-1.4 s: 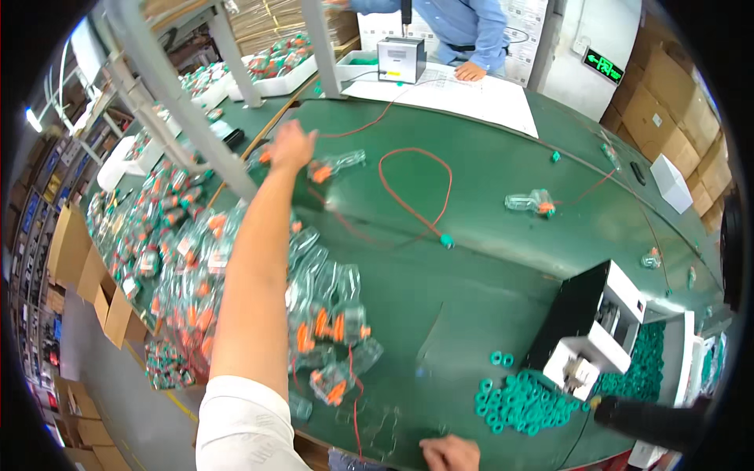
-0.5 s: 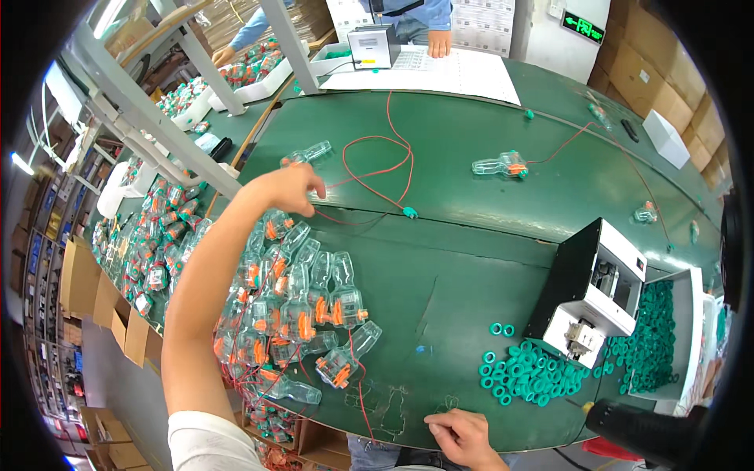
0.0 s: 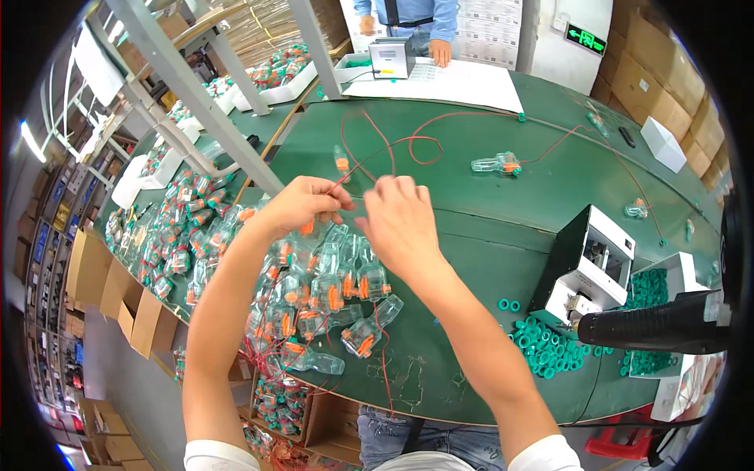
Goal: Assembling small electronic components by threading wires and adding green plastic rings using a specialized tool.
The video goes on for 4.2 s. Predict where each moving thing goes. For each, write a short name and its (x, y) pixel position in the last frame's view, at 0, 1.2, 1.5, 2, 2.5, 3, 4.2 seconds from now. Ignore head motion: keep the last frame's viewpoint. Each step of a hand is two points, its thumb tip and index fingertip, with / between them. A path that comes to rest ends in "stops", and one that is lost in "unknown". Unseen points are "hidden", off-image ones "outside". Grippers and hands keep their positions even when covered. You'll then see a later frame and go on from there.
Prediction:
clear bottle-shaped component with red wire: (342, 162) (312, 200) hidden hidden hidden (300, 202) (300, 202)
clear bottle-shaped component with red wire: (497, 164) (497, 164) (497, 164) (497, 164) (497, 164) (497, 164) (376, 174)
left hand: (337, 205)/(342, 205) (310, 185)/(306, 184) (299, 204)/(278, 179) (188, 379)/(225, 372) outside (293, 450)/(299, 451) (402, 213)/(362, 166)
right hand: (373, 215)/(375, 189) (201, 236)/(218, 207) (97, 262)/(114, 258) (73, 170)/(78, 201) (213, 293)/(214, 312) (387, 188)/(386, 189) (379, 222)/(370, 212)

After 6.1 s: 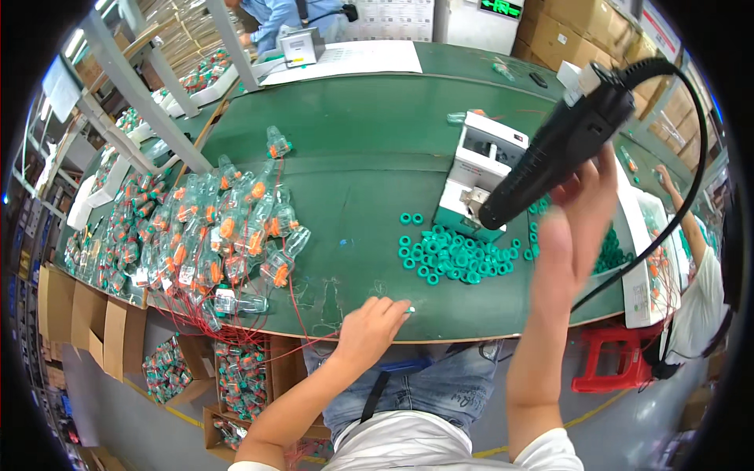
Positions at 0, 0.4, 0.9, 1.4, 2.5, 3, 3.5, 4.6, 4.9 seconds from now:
black electric screwdriver: (560, 147) (525, 135) (483, 220) (446, 245) (597, 208) (538, 113) stops
clear bottle-shaped component with red wire: (278, 142) (278, 142) (278, 142) (278, 142) (264, 134) (329, 70) (265, 260) (300, 380) (313, 387)
left hand: (405, 318)/(404, 304) (405, 309)/(410, 285) (414, 308)/(415, 282) (416, 309)/(410, 298) (288, 136)/(271, 141) (291, 63)/(332, 69) (284, 238)/(325, 226) (351, 392)/(340, 369) (349, 391)/(337, 372)
right hand: (515, 203)/(559, 150) (538, 141)/(516, 103) (497, 241)/(468, 180) (453, 281)/(427, 213) (583, 253)/(593, 204) (514, 205)/(555, 175) (357, 340)/(354, 330) (380, 359)/(376, 352) (375, 365)/(377, 362)

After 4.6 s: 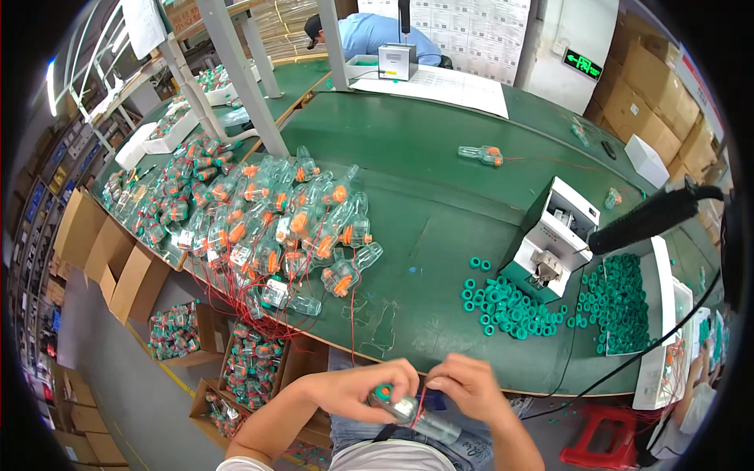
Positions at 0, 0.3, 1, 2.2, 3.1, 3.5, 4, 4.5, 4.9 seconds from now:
clear bottle-shaped component with red wire: (412, 412) (413, 417) (403, 395) (461, 336) (411, 395) (285, 410) hidden hidden hidden
clear bottle-shaped component with red wire: (481, 154) (481, 154) (481, 154) (481, 154) (481, 154) (481, 154) (481, 154) (399, 127) (417, 156)
left hand: (391, 417)/(389, 393) (392, 415)/(387, 395) (389, 396)/(385, 380) (450, 349)/(457, 317) (404, 410)/(410, 391) (291, 405)/(293, 403) (202, 342)/(197, 340) (428, 141)/(436, 129) (437, 207)/(437, 202)
right hand: (426, 391)/(425, 384) (420, 396)/(422, 394) (409, 419)/(411, 415) (475, 375)/(470, 367) (445, 399)/(456, 396) (393, 418)/(392, 407) (468, 368)/(468, 361) (470, 366)/(468, 359) (469, 338)/(471, 328)

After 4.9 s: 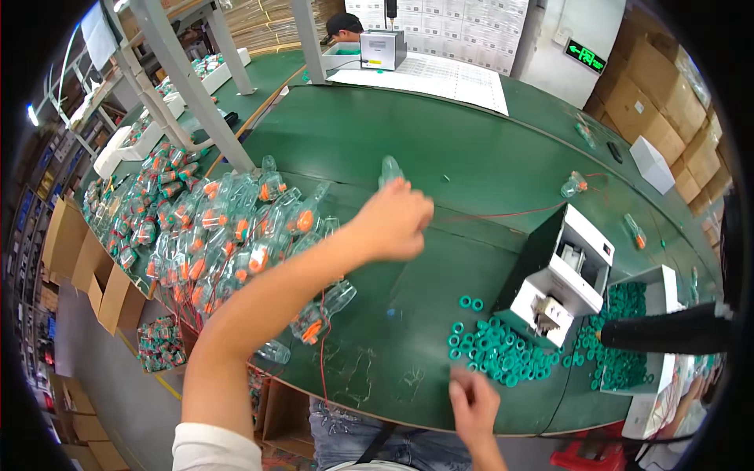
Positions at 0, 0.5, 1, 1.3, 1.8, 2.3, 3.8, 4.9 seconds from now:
black electric screwdriver: (666, 333) (666, 333) (666, 333) (666, 333) (666, 333) (666, 333) (574, 398) (590, 413)
clear bottle-shaped component with red wire: (392, 180) (402, 318) (377, 335) stops
left hand: (420, 232)/(420, 226) (399, 321)/(411, 299) (364, 248)/(369, 241) (393, 347)/(402, 326) (419, 415)/(423, 387) (430, 410)/(430, 401) (456, 394)/(461, 383) (440, 445)/(447, 438)
right hand: (453, 384)/(455, 372) (425, 355)/(418, 354) (355, 463)/(366, 462) (402, 436)/(407, 437) (448, 403)/(443, 399) (457, 407)/(450, 406) (572, 400)/(566, 333) (448, 443)/(459, 433)

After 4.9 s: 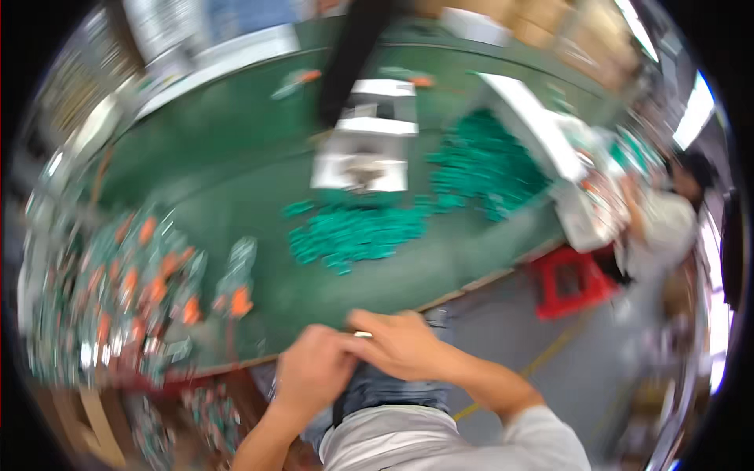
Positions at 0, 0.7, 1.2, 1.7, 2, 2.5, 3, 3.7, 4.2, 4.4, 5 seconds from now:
clear bottle-shaped component with red wire: (237, 280) (237, 280) (237, 280) (260, 280) (256, 284) (307, 351) (308, 370) (325, 433) (325, 403) (319, 348) (301, 319)
left hand: (352, 353)/(346, 341) (368, 397)/(357, 384) (223, 336)/(212, 321) (285, 316)/(240, 288) (254, 311)/(230, 299) (302, 369)/(277, 346) (304, 395)/(275, 384) (299, 427)/(282, 413) (306, 421)/(288, 416) (317, 368)/(304, 341) (307, 329)/(305, 300)
right hand: (345, 344)/(358, 331) (378, 361)/(392, 369) (375, 353)/(376, 346) (284, 353)/(277, 334) (327, 368)/(322, 364) (344, 314)/(338, 303) (333, 395)/(333, 388) (336, 402)/(335, 399) (332, 381)/(324, 373) (326, 397)/(332, 387) (328, 330)/(332, 326)

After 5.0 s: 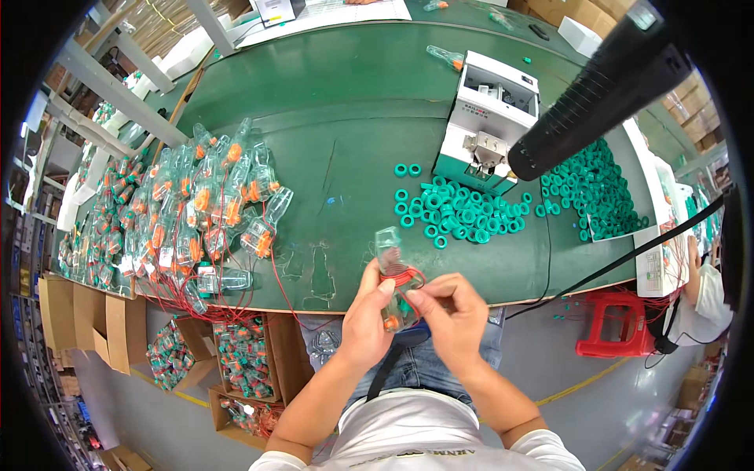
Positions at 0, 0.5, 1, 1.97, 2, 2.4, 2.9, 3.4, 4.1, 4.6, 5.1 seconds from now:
clear bottle-shaped component with red wire: (395, 278) (397, 321) (359, 276) (366, 305) (357, 297) (348, 264) (370, 272) (380, 338) (272, 355) (229, 317) hidden
green plastic ring: hidden hidden (432, 254) (398, 333) (392, 322) (394, 318) (395, 313) (397, 381) hidden hidden hidden
left hand: (398, 289)/(402, 259) (397, 322)/(402, 296) (355, 267)/(366, 253) (375, 305)/(376, 287) (367, 298)/(369, 281) (341, 248)/(347, 240) (374, 252)/(366, 246) (393, 341)/(370, 328) (274, 343)/(275, 348) (241, 314)/(228, 311) (243, 336)/(238, 329)
right hand: (417, 297)/(422, 293) (458, 308)/(466, 298) (439, 265)/(442, 249) (401, 328)/(395, 319) (409, 303)/(406, 293) (424, 276)/(422, 259) (396, 321)/(400, 289) (401, 392)/(396, 350) (381, 367)/(378, 349) (420, 341)/(418, 332) (417, 354)/(418, 341)

